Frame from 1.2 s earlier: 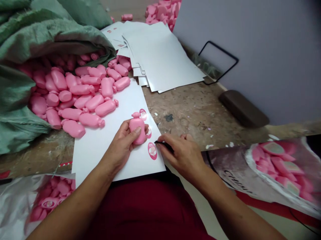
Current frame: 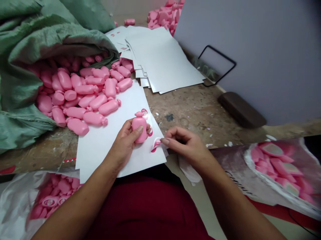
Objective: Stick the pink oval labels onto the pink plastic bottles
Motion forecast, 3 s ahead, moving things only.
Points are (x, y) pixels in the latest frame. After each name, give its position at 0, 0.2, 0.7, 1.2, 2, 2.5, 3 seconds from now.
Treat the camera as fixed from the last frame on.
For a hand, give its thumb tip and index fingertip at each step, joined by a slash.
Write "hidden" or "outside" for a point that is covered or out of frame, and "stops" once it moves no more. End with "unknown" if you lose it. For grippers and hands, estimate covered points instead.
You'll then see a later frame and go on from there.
pink plastic bottle: (139, 129) (140, 130) (138, 144) (128, 139) (135, 146) stops
pink oval label: (156, 144) (160, 139) (143, 149) (143, 145) (141, 150) (137, 150) (138, 149)
left hand: (144, 125)/(143, 122) (145, 127)/(144, 122) (126, 127)/(144, 127) (146, 144)/(132, 125) (122, 128)/(138, 127) stops
right hand: (161, 139)/(167, 142) (168, 132)/(172, 137) (147, 138)/(151, 142) (154, 134)/(153, 135) (145, 144)/(149, 146) (140, 144)/(147, 147) (141, 143)/(148, 146)

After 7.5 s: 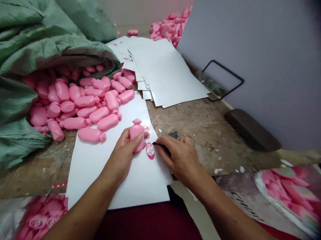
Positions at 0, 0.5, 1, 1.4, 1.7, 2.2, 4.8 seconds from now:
pink plastic bottle: (137, 136) (137, 136) (134, 136) (135, 140) (137, 156) (137, 157) hidden
pink oval label: (150, 151) (150, 151) (150, 150) (151, 155) (142, 161) (140, 160) hidden
left hand: (143, 132)/(143, 131) (142, 132)/(143, 131) (137, 130)/(138, 129) (141, 135)/(141, 130) (126, 137)/(147, 139) (124, 138)/(146, 139) (64, 208)/(63, 207)
right hand: (158, 144)/(156, 146) (157, 144)/(154, 145) (153, 143)/(156, 145) (159, 145)/(161, 148) (146, 152)/(150, 156) (143, 152)/(148, 156) unknown

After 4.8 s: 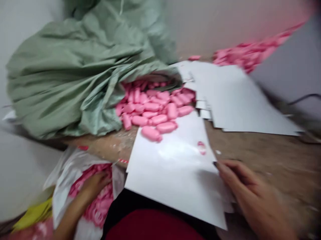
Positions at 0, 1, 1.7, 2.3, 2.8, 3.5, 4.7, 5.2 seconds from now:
pink plastic bottle: (151, 134) (201, 155) (202, 157) (203, 157) (203, 157) (194, 135) (183, 147) (188, 157)
pink oval label: (202, 148) (202, 148) (202, 148) (202, 148) (202, 148) (202, 148) (207, 150) (209, 168)
black pen-like craft knife: hidden (222, 146) (223, 145) (221, 146) (221, 146) (223, 146) (229, 154) (240, 167)
left hand: (118, 177)/(116, 177) (191, 153)/(203, 151) (190, 153)/(205, 151) (191, 153)/(205, 152) (191, 153)/(204, 153) (202, 142)/(205, 138) (199, 154)/(189, 144) (202, 153)/(195, 148)

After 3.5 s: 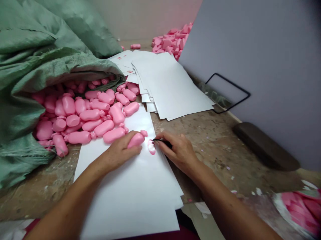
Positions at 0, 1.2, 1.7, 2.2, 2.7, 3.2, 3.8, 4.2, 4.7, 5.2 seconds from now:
pink plastic bottle: (135, 141) (125, 157) (127, 171) (134, 180) (135, 182) (136, 181) (136, 180) (135, 178) (135, 180) (134, 191)
pink oval label: (151, 147) (151, 149) (148, 178) (140, 188) (140, 187) (140, 185) (140, 182) (141, 180) (138, 183) (136, 193)
black pen-like craft knife: (162, 141) (164, 152) (163, 179) (153, 185) (155, 184) (154, 181) (153, 179) (151, 176) (151, 178) (152, 183)
left hand: (141, 148)/(146, 141) (136, 168)/(131, 155) (132, 173)/(132, 162) (118, 168)/(136, 163) (118, 169)/(139, 162) (121, 171)/(139, 162) (136, 183)/(142, 164) (147, 194)/(143, 164) (150, 207)/(141, 170) (152, 235)/(144, 186)
right hand: (157, 141)/(155, 141) (158, 154)/(155, 152) (146, 183)/(151, 184) (137, 192)/(140, 172) (140, 189)/(143, 172) (139, 187)/(142, 173) (140, 182)/(141, 170) (142, 179)/(140, 168) (145, 176)/(141, 171) (134, 190)/(140, 178)

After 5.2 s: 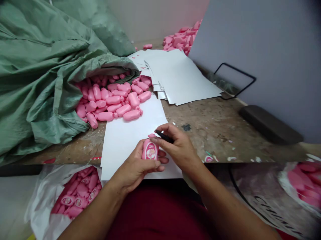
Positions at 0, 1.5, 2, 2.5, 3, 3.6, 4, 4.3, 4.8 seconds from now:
pink plastic bottle: (123, 110) (123, 110) (123, 110) (135, 108) (132, 123) (121, 131) (126, 141) (123, 134) (125, 134)
black pen-like craft knife: (165, 137) hidden (222, 66) (221, 87) (166, 143) (153, 141) (158, 141) (156, 145) (152, 144)
white label backing sheet: (138, 137) outside (191, 46) (187, 76) (185, 81) stops

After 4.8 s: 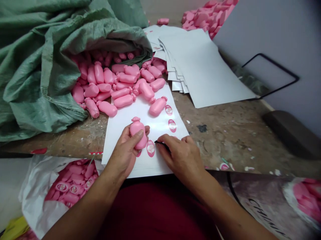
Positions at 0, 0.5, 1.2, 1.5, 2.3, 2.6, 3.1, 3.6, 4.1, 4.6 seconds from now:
pink plastic bottle: (138, 134) (137, 134) (149, 148) (149, 149) (150, 149) (149, 149) (149, 148) (152, 150) (149, 151) (149, 153)
pink oval label: (151, 149) (151, 149) (152, 153) (152, 154) (153, 154) (152, 154) (152, 153) (154, 151) (151, 152) (151, 156)
black pen-like craft knife: (162, 143) (162, 143) hidden hidden hidden hidden hidden hidden (170, 144) (175, 159)
left hand: (143, 128)/(140, 122) (142, 128)/(139, 123) (140, 129)/(154, 129) (138, 127)/(157, 132) (143, 133)/(155, 132) (140, 130)/(156, 133) (140, 131)/(155, 132) (164, 161)/(159, 134) (138, 135)/(155, 135) (145, 140)/(153, 134)
right hand: (159, 142)/(159, 144) (158, 143)/(158, 144) (157, 145)/(160, 148) (156, 147)/(162, 152) (159, 147)/(163, 152) (157, 148)/(162, 152) (158, 146)/(163, 151) (164, 140)/(165, 143) (170, 144)/(167, 148) (161, 158)/(156, 152)

